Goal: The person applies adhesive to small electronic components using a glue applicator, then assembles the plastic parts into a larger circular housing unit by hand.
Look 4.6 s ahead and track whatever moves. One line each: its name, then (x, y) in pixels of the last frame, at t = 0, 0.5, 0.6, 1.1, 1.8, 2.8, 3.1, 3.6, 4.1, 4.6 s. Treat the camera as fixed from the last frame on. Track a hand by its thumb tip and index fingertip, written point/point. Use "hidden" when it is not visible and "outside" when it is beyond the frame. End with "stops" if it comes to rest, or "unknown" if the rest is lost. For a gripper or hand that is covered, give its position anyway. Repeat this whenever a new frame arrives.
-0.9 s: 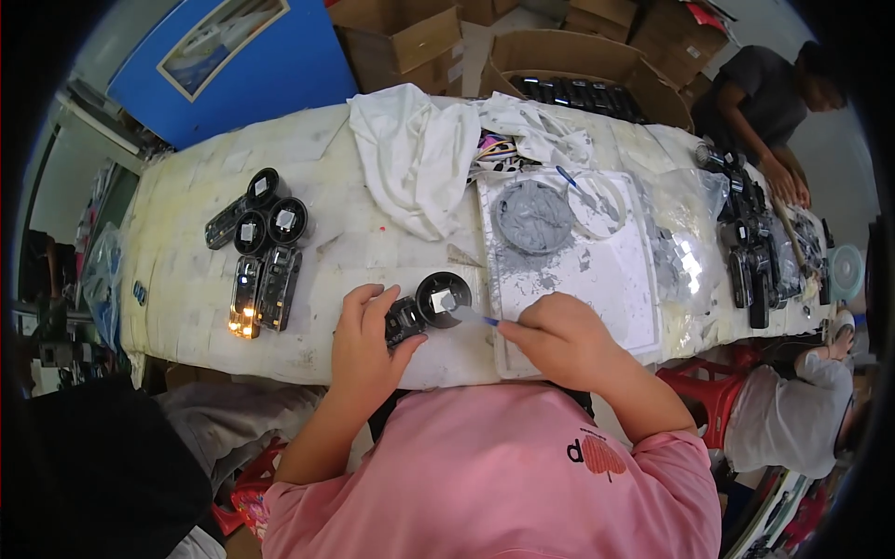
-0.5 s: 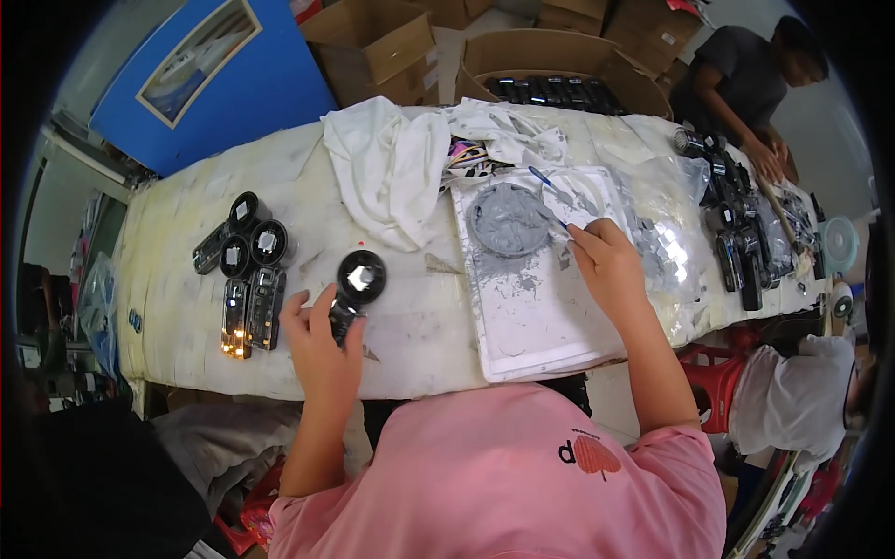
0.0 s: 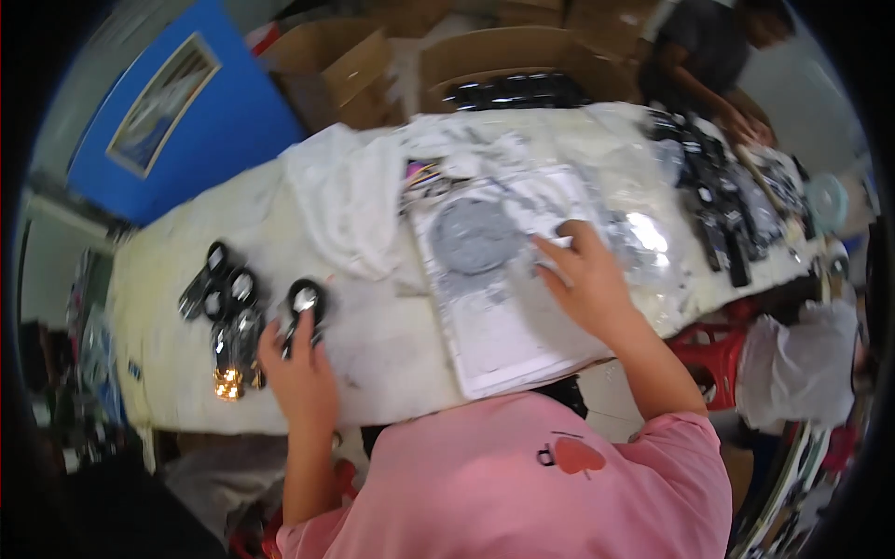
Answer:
black handheld fan housing: (302, 313) (277, 327) (267, 327) (231, 333) stops
black handheld fan housing: (667, 131) (654, 127) (654, 133) (636, 120) (385, 338) (364, 352) (371, 346) stops
blue-handled glue spatula: (526, 240) (523, 242) (523, 242) (523, 242) (523, 242) (523, 242) (527, 240) (510, 261) (442, 330) (478, 298)
small white square component: hidden hidden hidden hidden hidden (382, 348) (391, 333) (385, 336) (390, 333) (394, 330)
left hand: (313, 350)/(303, 314) (284, 352)/(242, 328) (276, 352)/(233, 333) (265, 320)/(209, 288) (386, 361)/(369, 309) (381, 364)/(369, 346) (386, 355)/(381, 337) (386, 353)/(380, 342) (387, 352)/(367, 343) (401, 338)/(398, 324)
right hand: (543, 270)/(535, 239) (660, 131)/(660, 129) (660, 146)/(664, 142) (629, 184)/(652, 163) (608, 216)/(612, 214) (431, 346)/(400, 334) (541, 254)/(537, 234) (536, 272)/(525, 264) (458, 343)/(446, 328) (495, 316)/(488, 300)

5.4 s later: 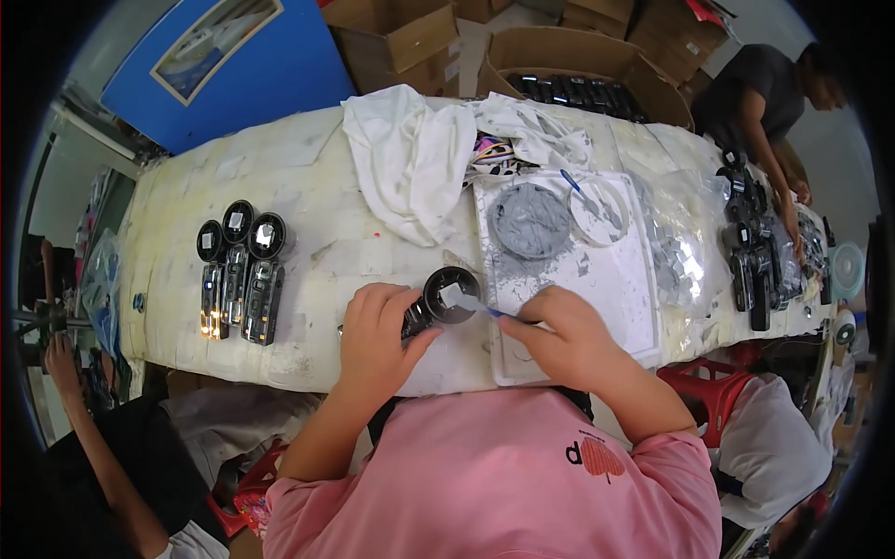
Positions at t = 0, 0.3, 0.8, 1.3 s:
black handheld fan housing: (431, 306) (403, 289) (313, 267) (287, 260)
blue-handled glue spatula: (488, 312) (557, 239) (555, 246) (555, 246)
small white square component: (450, 295) (415, 278) (310, 245) (285, 238)
left hand: (429, 331)/(416, 294) (400, 317)/(379, 283) (312, 286)/(279, 260) (295, 276)/(260, 257)
right hand: (518, 332)/(508, 320) (569, 257)/(572, 242) (730, 175)/(735, 172) (715, 244)/(723, 225)

